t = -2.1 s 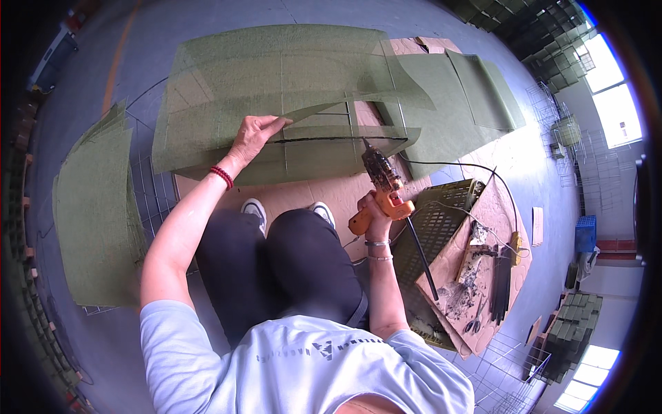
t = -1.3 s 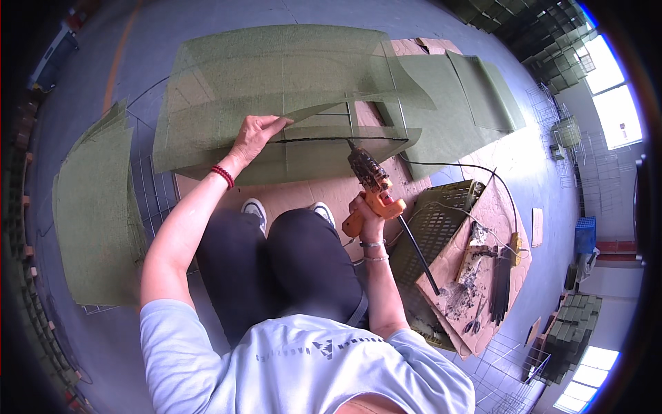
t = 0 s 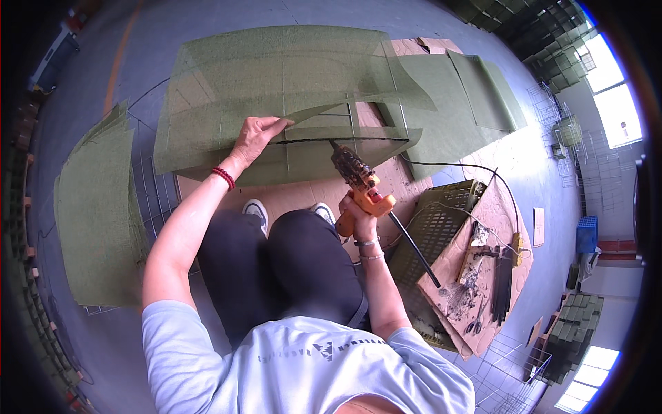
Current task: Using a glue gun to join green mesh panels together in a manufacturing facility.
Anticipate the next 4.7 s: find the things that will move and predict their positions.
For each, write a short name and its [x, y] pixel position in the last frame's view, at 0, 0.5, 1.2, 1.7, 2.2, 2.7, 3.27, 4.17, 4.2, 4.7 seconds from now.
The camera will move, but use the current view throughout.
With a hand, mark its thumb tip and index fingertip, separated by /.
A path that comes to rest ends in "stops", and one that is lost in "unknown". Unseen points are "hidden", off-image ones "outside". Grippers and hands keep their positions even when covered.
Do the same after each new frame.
orange hot glue gun: [364, 185] [353, 183] [395, 191] [414, 188] [405, 188] [402, 188] [416, 189] [417, 201] [419, 201] [482, 288]
green mesh panel: [282, 84] [282, 84] [289, 84] [288, 83] [287, 82] [287, 80] [289, 82] [295, 82] stops
right hand: [345, 200]/[349, 193] [333, 200]/[337, 195] [372, 202]/[378, 197] [394, 193]/[399, 190] [384, 195]/[388, 191] [381, 197]/[386, 192] [396, 193]/[400, 190] [401, 203]/[404, 200] [403, 205]/[407, 202] [480, 279]/[478, 273]

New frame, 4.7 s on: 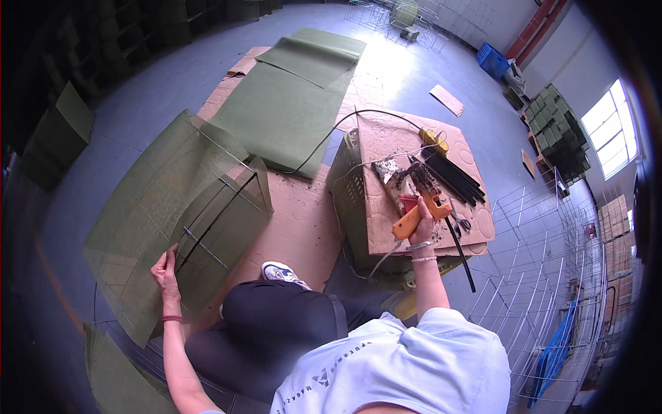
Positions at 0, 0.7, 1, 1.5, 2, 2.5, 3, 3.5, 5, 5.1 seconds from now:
orange hot glue gun: [426, 202] [410, 201] stops
green mesh panel: [155, 211] [148, 218] [149, 215] [161, 213] [166, 214] [170, 213] stops
left hand: [170, 251]/[174, 246] [178, 254]/[180, 248] [180, 253]/[181, 246] [188, 260]/[187, 253] [192, 265]/[188, 259] [191, 266]/[187, 260] [191, 266]/[188, 260] stops
right hand: [418, 197]/[413, 194] [367, 179]/[372, 194] [243, 129]/[252, 158] [256, 159]/[262, 168] [264, 174]/[266, 173] [264, 176]/[263, 182] [263, 174]/[262, 180] [264, 171]/[264, 178] [268, 181]/[271, 185] [268, 182]/[272, 186]

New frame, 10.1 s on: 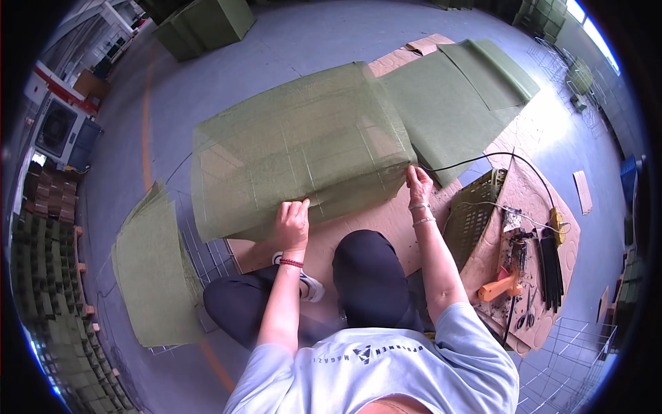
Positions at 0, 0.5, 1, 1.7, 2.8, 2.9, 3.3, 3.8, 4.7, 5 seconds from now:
left hand: [304, 208]/[307, 202] [303, 208]/[305, 202] [306, 210]/[307, 203] [313, 200]/[299, 172] unknown
right hand: [409, 166]/[404, 171] [356, 188]/[354, 192] [309, 202]/[316, 215] [314, 204]/[318, 213] [319, 209]/[318, 212] [320, 208]/[320, 212] [326, 203]/[326, 210] [326, 203]/[325, 208] [336, 198]/[338, 205] [342, 197]/[342, 203]

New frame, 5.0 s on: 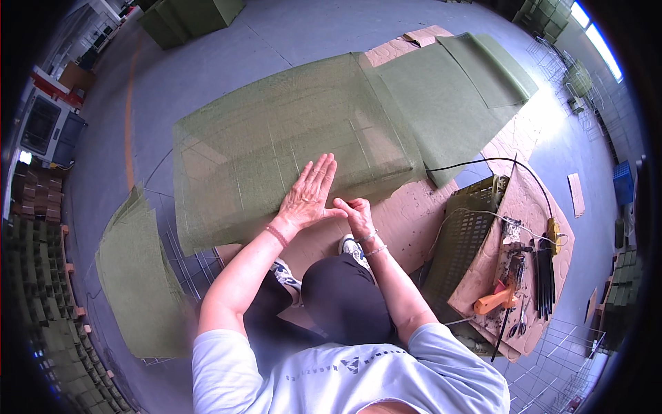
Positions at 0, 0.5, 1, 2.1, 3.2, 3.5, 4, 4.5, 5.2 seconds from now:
green mesh panel: [289, 146] [290, 143] [292, 143] [295, 145] [300, 144] [298, 145] [298, 146] [300, 144] [301, 142]
right hand: [335, 201]/[336, 209] [333, 199]/[330, 201] [345, 195]/[342, 197] [346, 198]/[344, 204] [362, 190]/[358, 195] [358, 189]/[355, 195] [347, 190]/[344, 199] [367, 187]/[363, 193] [376, 183]/[374, 189]

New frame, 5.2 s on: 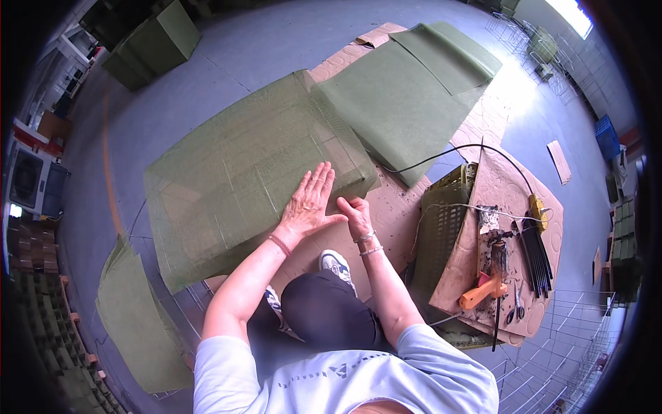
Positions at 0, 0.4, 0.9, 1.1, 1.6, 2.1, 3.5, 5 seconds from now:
right hand: [338, 200]/[337, 206] [338, 199]/[335, 202] [348, 194]/[347, 198] [347, 195]/[345, 198] [355, 191]/[354, 197] [361, 189]/[357, 193] [383, 174]/[383, 168] [336, 195]/[336, 167]

